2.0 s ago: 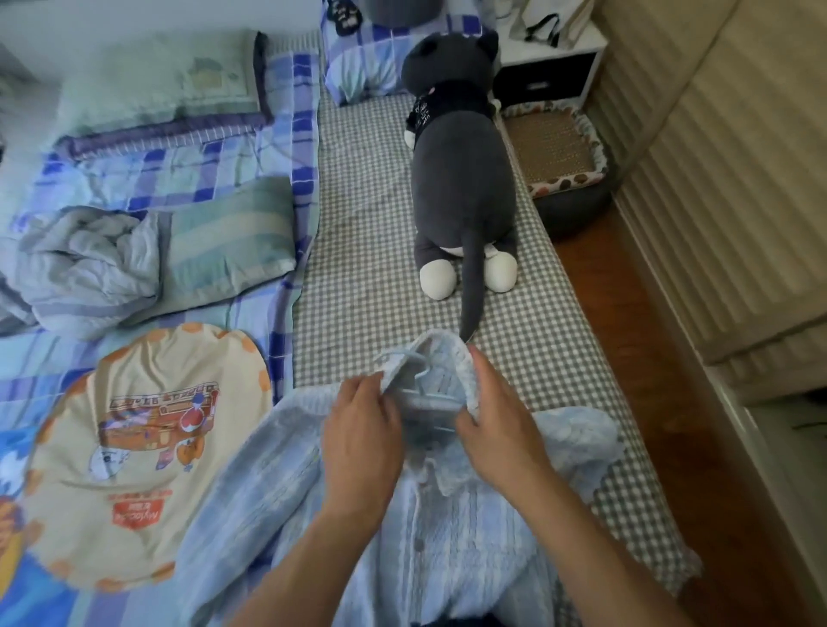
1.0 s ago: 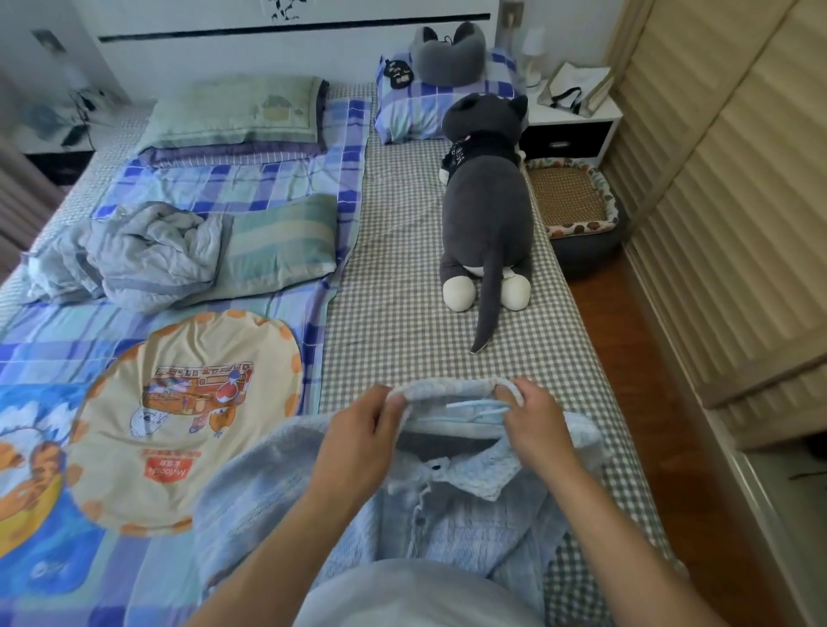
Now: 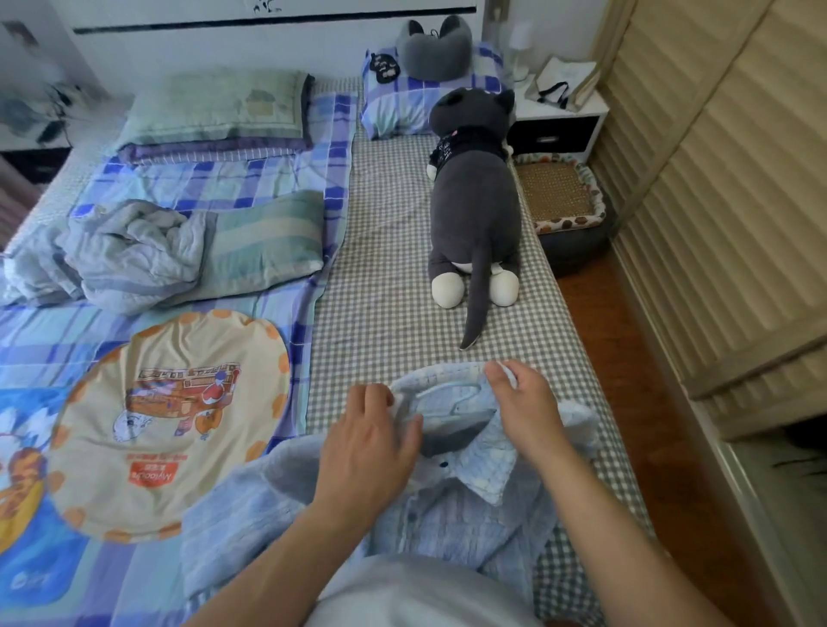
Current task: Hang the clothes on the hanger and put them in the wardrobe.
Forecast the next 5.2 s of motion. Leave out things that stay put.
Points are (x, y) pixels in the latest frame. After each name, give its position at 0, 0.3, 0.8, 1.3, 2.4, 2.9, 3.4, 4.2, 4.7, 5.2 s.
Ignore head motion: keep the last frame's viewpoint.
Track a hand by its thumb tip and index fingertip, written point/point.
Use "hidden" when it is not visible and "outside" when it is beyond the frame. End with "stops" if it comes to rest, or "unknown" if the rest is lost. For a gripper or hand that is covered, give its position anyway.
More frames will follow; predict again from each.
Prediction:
light blue plaid shirt: (433, 511) (431, 508) (432, 507) (433, 511) (399, 515) outside hidden hidden hidden hidden
pale blue hanger: (455, 398) (455, 395) (456, 389) (457, 384) (496, 350) (384, 401) hidden hidden hidden hidden
left hand: (418, 415)/(395, 403) (373, 444)/(377, 432) (396, 426)/(389, 424) (385, 439)/(373, 431) (291, 425)/(295, 414) (238, 452)/(250, 406) unknown
right hand: (491, 360)/(488, 386) (487, 361)/(486, 382) (510, 394)/(510, 391) (504, 380)/(484, 391) (498, 347)/(493, 346) (380, 386)/(402, 407) unknown

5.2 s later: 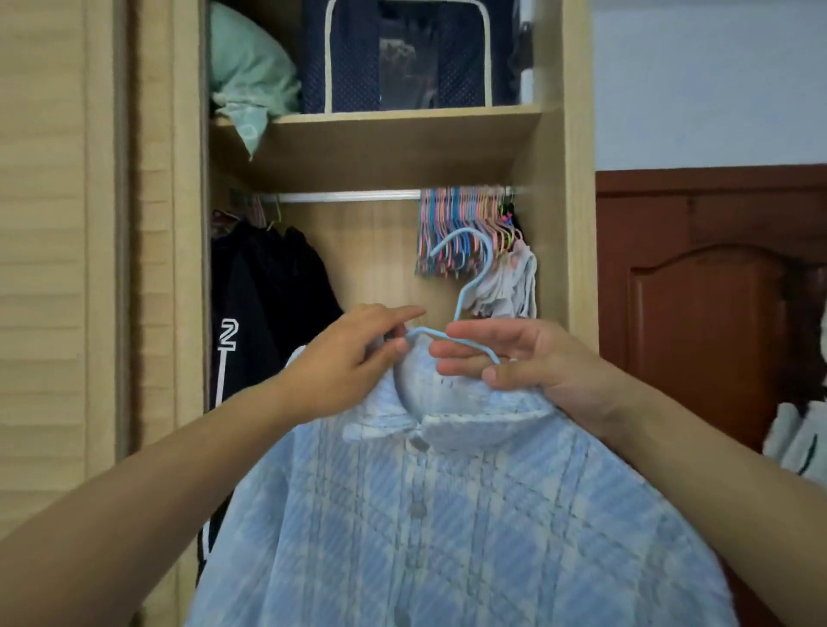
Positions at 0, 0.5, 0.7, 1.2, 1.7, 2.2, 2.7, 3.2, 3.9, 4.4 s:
light blue plaid shirt: (452, 517) (412, 356) (387, 333) (362, 313) (381, 312) (387, 318) (387, 323) (379, 320) (338, 309) (286, 312)
pale blue hanger: (455, 334) (399, 219) (374, 201) (359, 211) (375, 217) (370, 223) (365, 227) (366, 226) (302, 228) (280, 225)
left hand: (405, 340)/(421, 309) (279, 298)/(278, 274) (252, 292)/(253, 272) (242, 242)/(228, 219) (246, 239)/(224, 211) (244, 243)/(233, 216) (247, 248)/(242, 236) (244, 251)/(239, 246) (242, 252)/(238, 252) (282, 240)/(276, 238)
right hand: (484, 382)/(451, 337) (401, 265)/(388, 232) (369, 234)/(366, 210) (359, 233)/(355, 222) (376, 234)/(373, 231) (379, 262)/(378, 260) (372, 259)/(373, 244) (364, 254)/(376, 232) (323, 250)/(314, 238) (413, 239)/(418, 228)

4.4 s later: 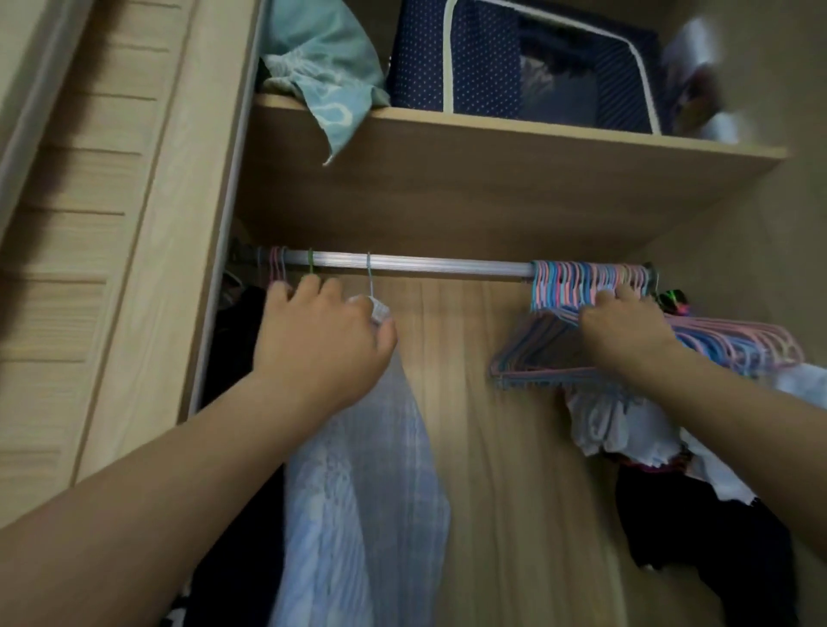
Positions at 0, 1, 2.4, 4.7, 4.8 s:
light blue plaid shirt: (368, 485) (340, 594) hidden hidden hidden
pale blue hanger: (371, 290) (308, 288) hidden hidden hidden
left hand: (378, 319)/(349, 315) (372, 399)/(359, 366) unknown
right hand: (595, 332)/(592, 315) (543, 346)/(556, 337) unknown

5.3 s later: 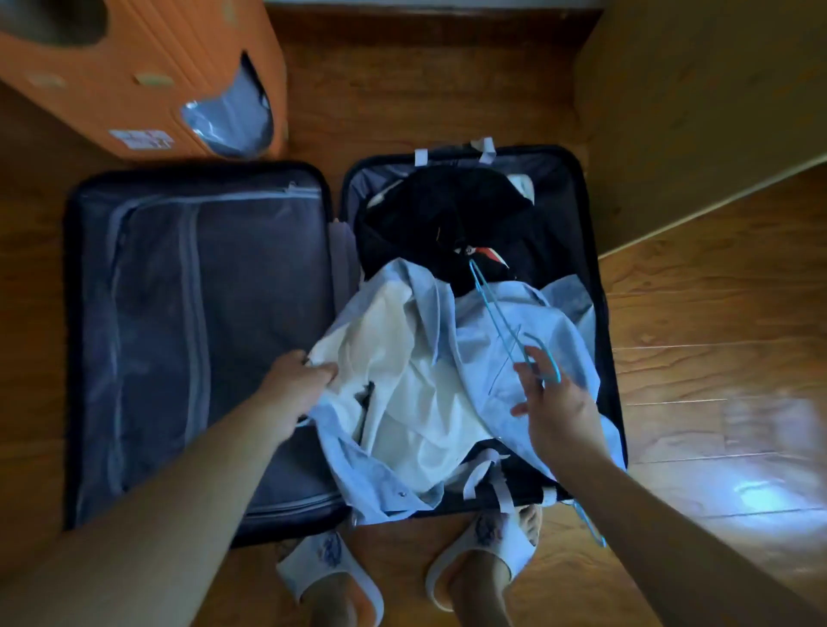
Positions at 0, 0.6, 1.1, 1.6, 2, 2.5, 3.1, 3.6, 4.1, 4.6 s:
turquoise wire hanger: (523, 362) outside hidden hidden hidden hidden hidden hidden hidden hidden

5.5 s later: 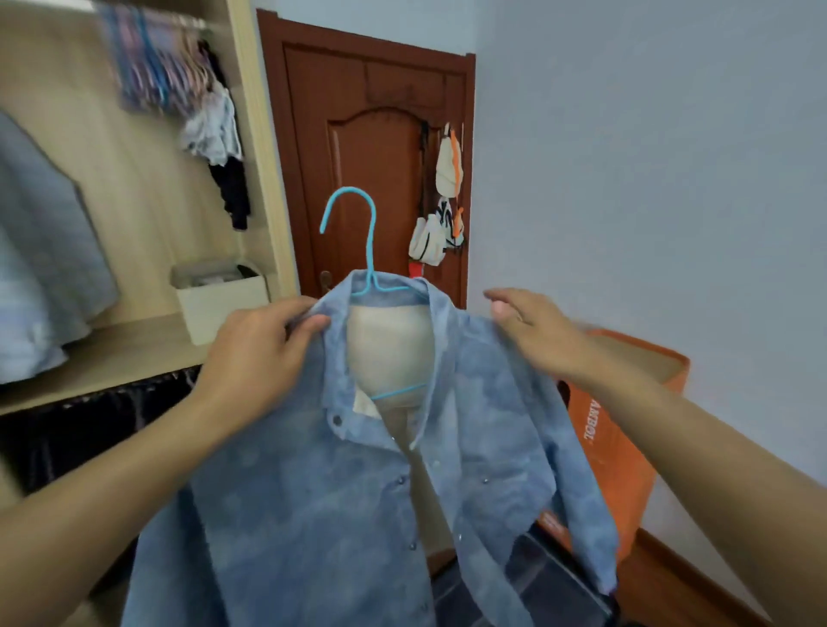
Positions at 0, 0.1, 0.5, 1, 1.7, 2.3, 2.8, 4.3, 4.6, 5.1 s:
turquoise wire hanger: (375, 304) (341, 302) (163, 319) outside hidden hidden hidden hidden hidden hidden
blue tie-dye shirt with cream lining: (375, 465) (354, 474) (214, 476) outside hidden hidden hidden outside outside outside
left hand: (323, 312)/(327, 317) (281, 319)/(289, 327) (65, 336)/(72, 347) outside unknown
right hand: (493, 302)/(484, 309) (432, 317)/(433, 331) (243, 254)/(237, 270) outside outside unknown

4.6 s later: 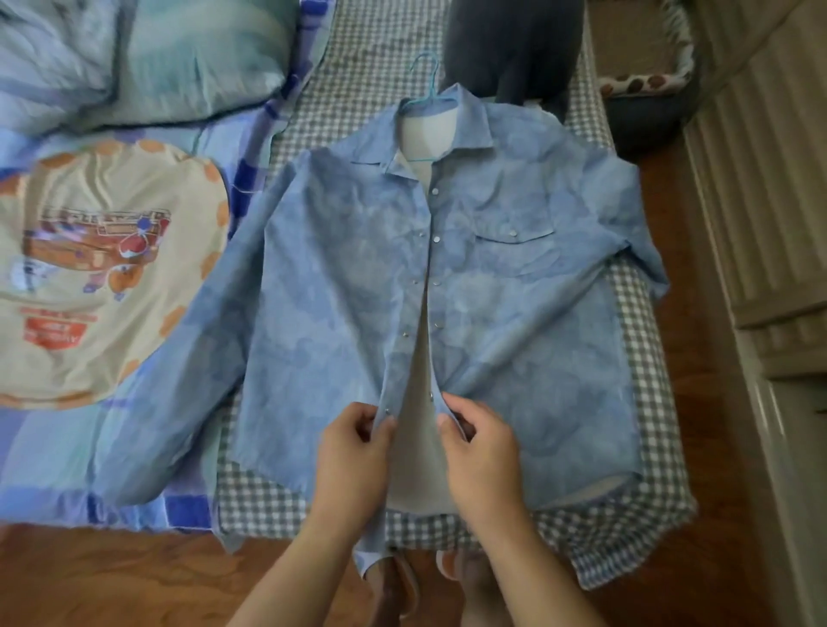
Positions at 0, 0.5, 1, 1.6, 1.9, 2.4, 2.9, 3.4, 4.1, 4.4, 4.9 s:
left hand: (391, 417)/(393, 428) (404, 428)/(421, 410) (400, 437)/(416, 435) (335, 428)/(324, 385) (294, 443)/(308, 415) (414, 352)/(391, 342) (417, 356)/(411, 362) (422, 367)/(430, 363) (415, 376)/(430, 371) (386, 307)/(400, 266) (428, 299)/(402, 291)
right hand: (443, 412)/(435, 396) (425, 422)/(412, 405) (421, 426)/(417, 442) (580, 423)/(584, 375) (649, 439)/(652, 398) (443, 383)/(453, 364) (451, 369)/(452, 357) (435, 371)/(435, 355) (430, 375)/(423, 366) (440, 321)/(436, 305) (444, 310)/(448, 306)

